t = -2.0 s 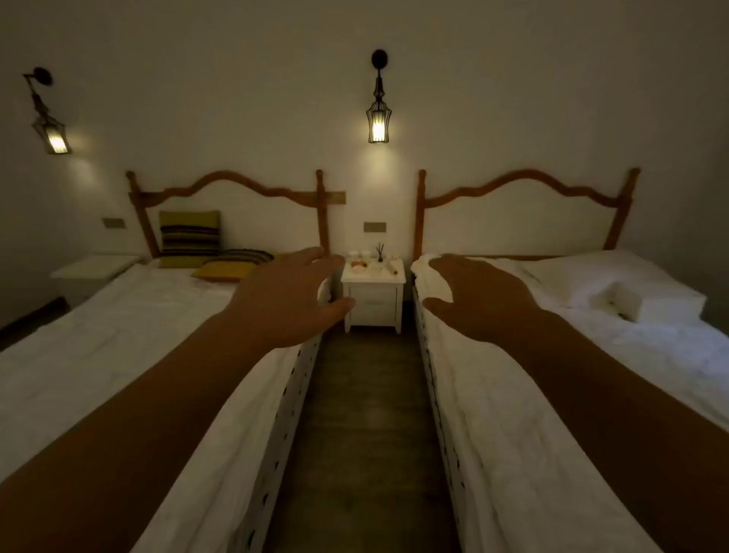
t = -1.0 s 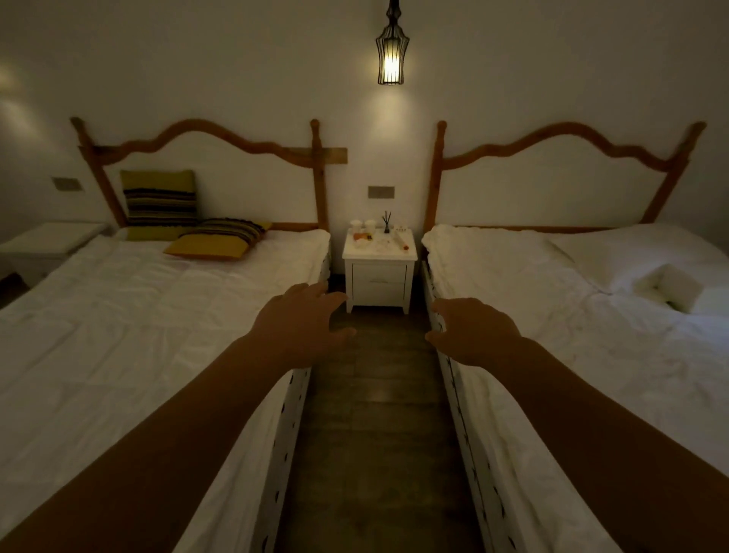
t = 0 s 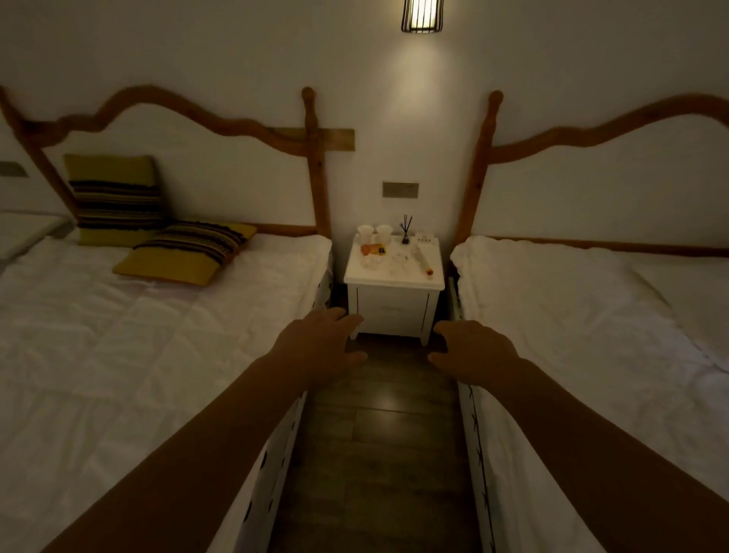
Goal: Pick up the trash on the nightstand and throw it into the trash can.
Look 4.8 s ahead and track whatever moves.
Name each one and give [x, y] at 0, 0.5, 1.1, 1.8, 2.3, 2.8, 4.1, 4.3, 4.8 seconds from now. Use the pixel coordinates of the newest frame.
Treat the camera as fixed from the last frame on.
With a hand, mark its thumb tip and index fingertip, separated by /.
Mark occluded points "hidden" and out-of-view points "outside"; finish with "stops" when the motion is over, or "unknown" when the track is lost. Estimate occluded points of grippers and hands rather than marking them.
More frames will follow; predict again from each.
orange snack wrapper with crumpled tissue: [372, 249] [372, 249] [372, 249] [372, 249] [372, 249] [377, 247] [335, 194] [323, 200] [281, 247]
clear plastic wrapper: [423, 260] [423, 260] [423, 260] [423, 260] [423, 260] [416, 254] [360, 187] [343, 187] [286, 230]
left hand: [368, 352]/[361, 309] [360, 257]/[358, 237] [371, 234]/[370, 222] [371, 267]/[379, 256] [374, 258]/[379, 253] [375, 255]/[378, 249] [340, 199]/[335, 194] [328, 208]/[323, 202] [287, 248]/[278, 248]
right hand: [426, 354]/[435, 327] [392, 270]/[400, 259] [406, 241]/[409, 236] [414, 264]/[419, 251] [414, 265]/[416, 253] [413, 265]/[415, 252] [367, 199]/[362, 183] [355, 199]/[346, 184] [310, 242]/[288, 228]

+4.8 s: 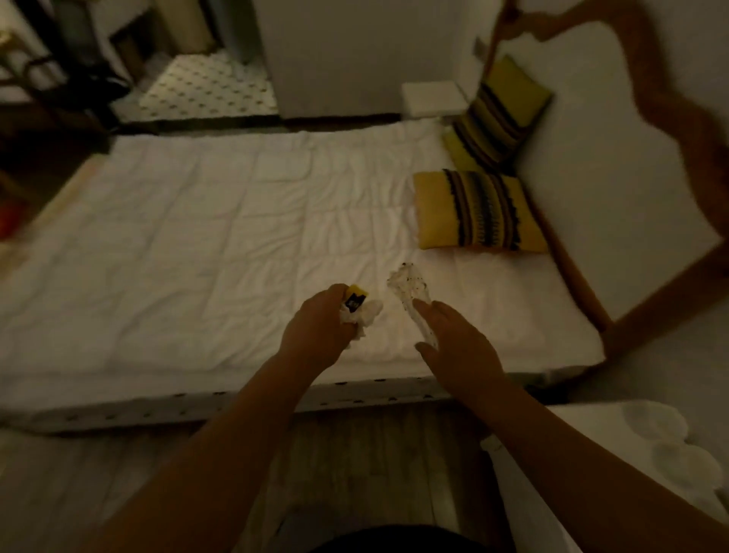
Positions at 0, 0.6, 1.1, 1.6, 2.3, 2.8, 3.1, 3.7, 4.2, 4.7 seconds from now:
orange snack wrapper with crumpled tissue: [358, 304] outside outside outside outside outside outside outside outside hidden
clear plastic wrapper: [411, 296] [124, 365] outside outside outside outside outside outside [18, 381] [32, 381]
left hand: [363, 314]/[358, 302] [7, 453]/outside outside outside outside outside outside outside outside outside
right hand: [414, 343]/[419, 297] [102, 419]/[81, 375] outside outside outside outside outside outside outside outside

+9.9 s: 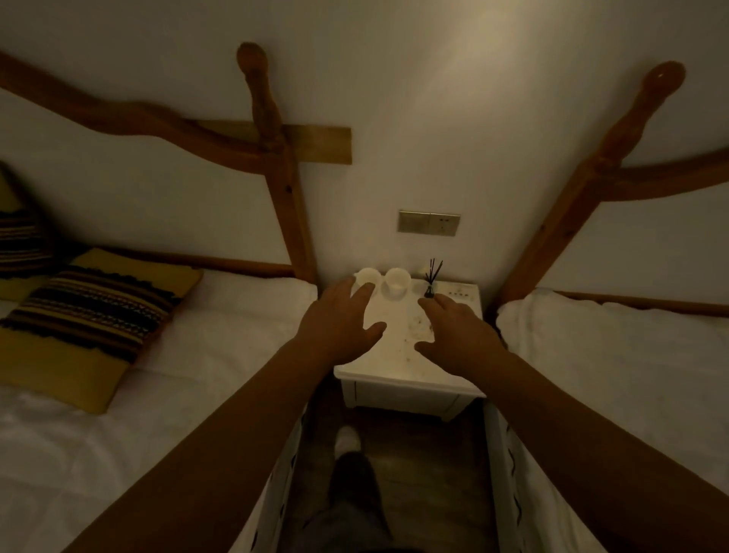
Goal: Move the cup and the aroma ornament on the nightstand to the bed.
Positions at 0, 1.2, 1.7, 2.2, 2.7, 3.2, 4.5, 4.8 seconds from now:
white cup: [368, 279] [368, 279] [367, 284] [298, 305] [185, 425] outside outside outside
white cup: [396, 282] [396, 282] [386, 283] [318, 293] [206, 395] [153, 500] [150, 493] [150, 493]
left hand: [385, 322]/[368, 281] [374, 294]/[377, 268] [370, 294]/[371, 272] [307, 312]/[295, 291] [204, 427]/[174, 410] [151, 549]/[112, 542] [206, 420]/[173, 408] [279, 351]/[257, 333]
right hand: [412, 343]/[420, 297] [393, 292]/[386, 270] [386, 300]/[384, 276] [324, 308]/[310, 283] [219, 409]/[189, 390] [171, 509]/[136, 500] [211, 433]/[192, 395] [284, 365]/[277, 332]

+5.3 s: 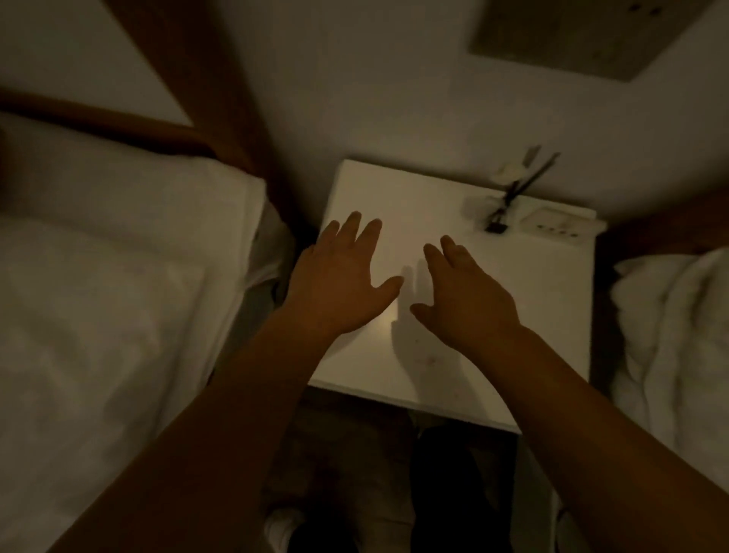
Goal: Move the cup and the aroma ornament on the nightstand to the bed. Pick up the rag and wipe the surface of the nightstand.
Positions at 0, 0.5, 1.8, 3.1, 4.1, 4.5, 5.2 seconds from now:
reed diffuser with white flower: [500, 214] [500, 214] [219, 278] outside stops
small white sign card: [558, 226] [558, 226] [283, 252] outside hidden hidden hidden
left hand: [402, 274]/[374, 214] [498, 239]/[471, 189] [228, 281]/[220, 273] outside unknown
right hand: [409, 303]/[431, 240] [535, 250]/[561, 200] [297, 245]/[293, 250] outside unknown

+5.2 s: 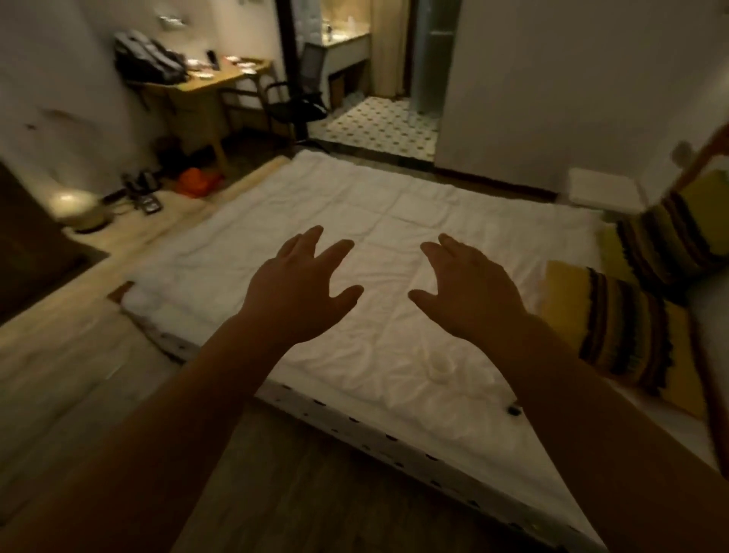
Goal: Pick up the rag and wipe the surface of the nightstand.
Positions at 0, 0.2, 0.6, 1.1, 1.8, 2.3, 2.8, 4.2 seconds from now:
left hand: [360, 287]/[346, 234] [222, 279]/[196, 228] [51, 285]/outside [12, 225]/outside outside outside outside outside
right hand: [407, 288]/[425, 238] [280, 267]/[291, 217] [110, 261]/[99, 217] [46, 220]/[23, 175] outside outside outside outside

